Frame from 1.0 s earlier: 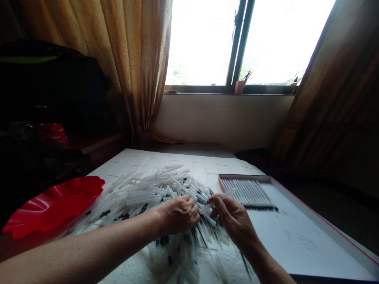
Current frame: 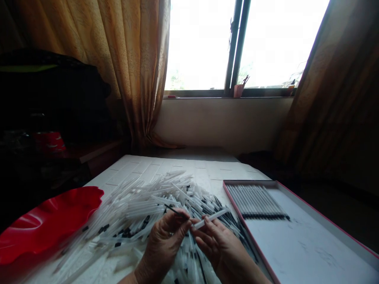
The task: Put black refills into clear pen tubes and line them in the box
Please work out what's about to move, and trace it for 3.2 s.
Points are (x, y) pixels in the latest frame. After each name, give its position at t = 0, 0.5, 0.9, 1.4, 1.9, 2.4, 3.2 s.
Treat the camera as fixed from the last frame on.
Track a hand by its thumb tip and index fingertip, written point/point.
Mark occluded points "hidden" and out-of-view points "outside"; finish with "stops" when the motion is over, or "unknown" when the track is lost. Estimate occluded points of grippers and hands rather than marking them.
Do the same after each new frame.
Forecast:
clear pen tube: (210, 219) (211, 218) (209, 219) (210, 215) (198, 223) (187, 215) (164, 249)
black pen refill: (176, 211) (171, 220) (171, 224) (182, 209) (198, 223) (185, 214) hidden
left hand: (193, 222)/(189, 219) (191, 225)/(194, 225) (193, 226)/(195, 227) (196, 214)/(206, 211) (204, 224)/(207, 208) (189, 222)/(197, 221) (157, 258)/(172, 238)
right hand: (200, 219)/(202, 219) (203, 216)/(204, 218) (202, 219)/(203, 219) (211, 215)/(210, 215) (211, 214)/(208, 216) (203, 222)/(192, 236) (194, 265)/(188, 271)

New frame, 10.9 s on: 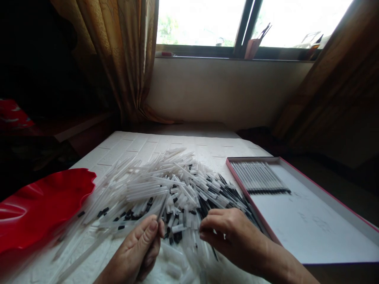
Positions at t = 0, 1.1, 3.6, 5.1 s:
clear pen tube: (162, 211) hidden (178, 247) (280, 170)
clear pen cap: hidden (202, 212) (188, 242) hidden
right hand: (202, 230)/(202, 237) (200, 214)/(201, 211) (194, 242)/(186, 245) (276, 166)/(277, 164)

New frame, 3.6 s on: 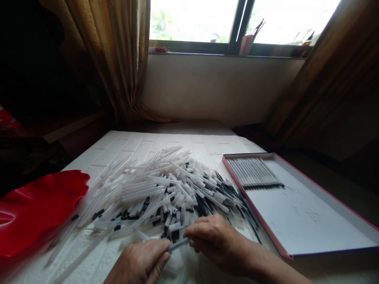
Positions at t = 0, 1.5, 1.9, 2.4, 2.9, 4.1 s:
clear pen tube: (176, 246) (275, 166) (276, 170) (275, 170) (270, 171) (270, 171)
right hand: (192, 241)/(184, 244) (271, 162)/(272, 160) (267, 164)/(268, 161) (264, 166)/(264, 163) (281, 185)/(270, 176) (207, 206)/(210, 213)

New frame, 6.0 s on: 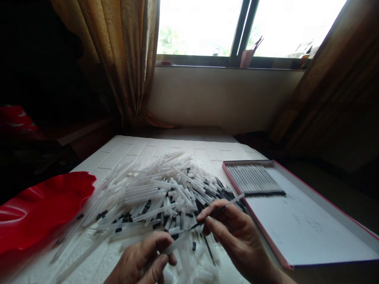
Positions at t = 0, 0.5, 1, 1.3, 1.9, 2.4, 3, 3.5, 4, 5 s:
clear pen tube: hidden (169, 250) (159, 235) (164, 239) (163, 238) (167, 242) (169, 245) (169, 247) (170, 251) (172, 253)
black pen refill: (216, 212) (194, 232) hidden hidden hidden hidden hidden hidden hidden hidden
small black end plug: hidden hidden hidden hidden hidden hidden (196, 229) (191, 236) hidden hidden
right hand: (206, 218)/(207, 219) (190, 239)/(184, 232) (208, 227)/(210, 233) (209, 228)/(208, 231) (207, 228)/(198, 224) (197, 250)/(197, 252) (199, 234)/(192, 232) (193, 237)/(184, 239) (189, 235)/(197, 253) (191, 239)/(208, 261)

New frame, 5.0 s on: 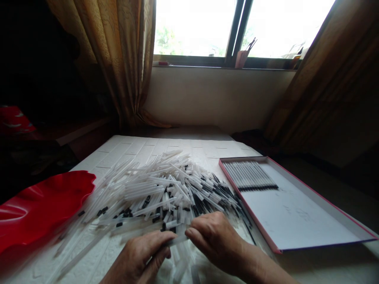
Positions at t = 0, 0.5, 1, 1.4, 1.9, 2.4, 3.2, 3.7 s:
clear pen tube: (171, 241) (170, 240) (170, 238) (171, 240) (176, 200) (151, 218) (178, 237) (178, 239)
left hand: (165, 249)/(179, 242) (166, 248)/(179, 239) (164, 247)/(177, 240) (166, 247)/(180, 239) (152, 216)/(155, 207) (143, 207)/(147, 208) (167, 249)/(179, 241) (168, 249)/(179, 243)
right hand: (188, 228)/(204, 247) (190, 232)/(197, 242) (192, 232)/(188, 234) (189, 234)/(201, 246) (204, 202)/(204, 217) (188, 227)/(193, 242) (200, 236)/(191, 239) (199, 237)/(188, 239)

